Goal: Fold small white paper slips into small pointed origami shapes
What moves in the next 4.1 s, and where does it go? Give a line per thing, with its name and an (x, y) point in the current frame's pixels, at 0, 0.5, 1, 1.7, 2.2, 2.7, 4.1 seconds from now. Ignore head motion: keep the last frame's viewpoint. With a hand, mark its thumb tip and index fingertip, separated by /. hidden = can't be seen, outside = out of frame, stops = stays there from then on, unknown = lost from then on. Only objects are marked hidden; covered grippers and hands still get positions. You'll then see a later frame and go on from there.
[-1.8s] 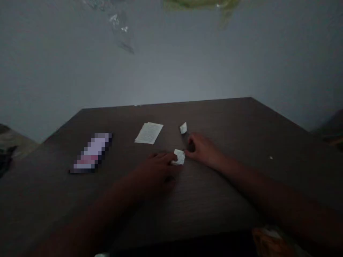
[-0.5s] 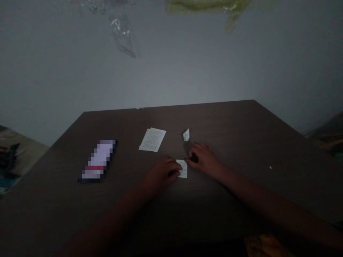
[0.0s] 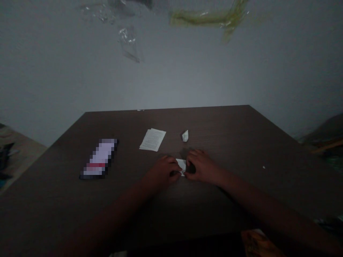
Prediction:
left hand: (178, 173)/(182, 173) (177, 174)/(181, 174) (180, 176)/(182, 176) (178, 172)/(183, 166) stops
right hand: (187, 174)/(189, 168) (186, 176)/(189, 168) (188, 162)/(193, 161) (188, 171)/(190, 166) (186, 158)/(190, 154) (188, 172)/(190, 166) (188, 169)/(192, 165)

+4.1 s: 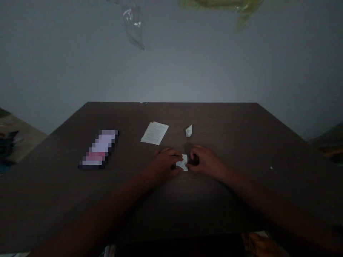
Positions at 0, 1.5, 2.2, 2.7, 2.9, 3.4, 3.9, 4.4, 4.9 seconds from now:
small white folded paper slip: (182, 163) (183, 165) (181, 164) (178, 161) (181, 165) (183, 159) (182, 155) (182, 154) (177, 154)
left hand: (178, 169)/(183, 162) (166, 175)/(181, 170) (176, 170)/(178, 168) (175, 163)/(177, 159) (176, 164)/(175, 164) (171, 167)/(183, 166) (175, 163)/(179, 162) (177, 162)/(180, 162) (174, 159)/(179, 153)
right hand: (189, 164)/(193, 161) (188, 157)/(192, 157) (182, 172)/(180, 164) (180, 166)/(181, 166) (183, 163)/(179, 157) (189, 161)/(182, 160) (189, 161)/(183, 160) (183, 156)/(182, 158) (185, 156)/(180, 157)

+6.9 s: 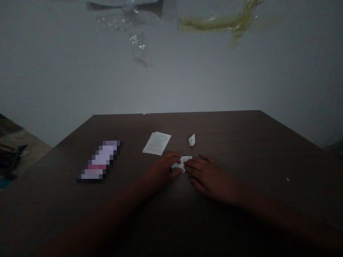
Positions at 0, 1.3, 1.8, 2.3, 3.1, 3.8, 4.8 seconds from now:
right hand: (190, 179)/(181, 171) (190, 183)/(180, 173) (190, 184)/(179, 174) (193, 175)/(186, 171) (192, 173)/(181, 166) (192, 178)/(182, 170) (194, 170)/(187, 166)

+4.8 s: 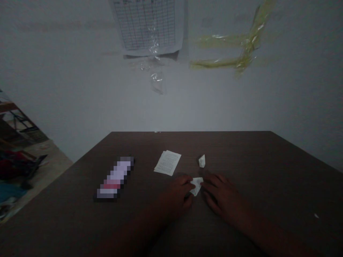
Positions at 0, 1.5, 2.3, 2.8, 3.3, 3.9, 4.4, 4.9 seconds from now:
small white folded paper slip: (196, 186) (202, 194) (203, 194) (202, 192) (197, 195) stops
left hand: (192, 198)/(197, 189) (199, 207)/(204, 197) (199, 209)/(204, 198) (197, 206)/(202, 197) (191, 208)/(200, 195) (189, 204)/(199, 197) (190, 202)/(196, 201) (192, 196)/(195, 199)
right hand: (206, 192)/(198, 187) (206, 200)/(203, 195) (210, 192)/(206, 194) (210, 185)/(208, 187) (205, 199)/(199, 201) (204, 203)/(196, 204) (205, 204)/(197, 204) (206, 206)/(194, 207)

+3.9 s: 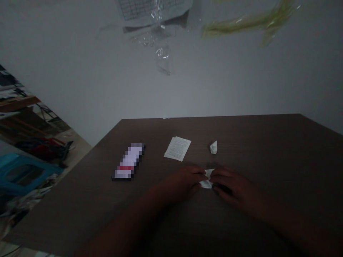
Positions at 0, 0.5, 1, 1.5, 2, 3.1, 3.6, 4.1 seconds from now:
left hand: (199, 187)/(208, 181) (200, 185)/(206, 185) (202, 180)/(204, 182) (201, 177)/(202, 179) (201, 177)/(203, 180) (195, 179)/(200, 179) (196, 179)/(201, 178) (198, 180)/(200, 179)

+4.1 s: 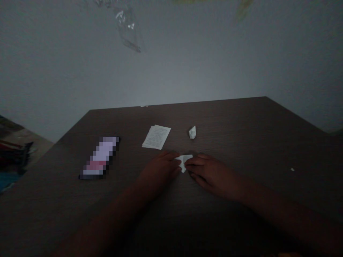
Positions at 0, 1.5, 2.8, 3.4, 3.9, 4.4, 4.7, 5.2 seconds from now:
small white folded paper slip: (183, 161) (181, 161) (179, 160) (179, 160) (181, 161) (182, 161) (185, 164) (187, 168)
left hand: (178, 167)/(181, 165) (170, 178)/(178, 171) (166, 171)/(166, 162) (169, 175)/(171, 170) (175, 167)/(172, 164) (176, 163)/(177, 164) (178, 172)/(181, 168) (181, 173)/(185, 169)
right hand: (191, 174)/(184, 175) (192, 179)/(179, 174) (189, 182)/(177, 175) (190, 178)/(180, 173) (190, 176)/(181, 174) (190, 170)/(183, 172) (190, 169)/(187, 166) (191, 165)/(192, 169)

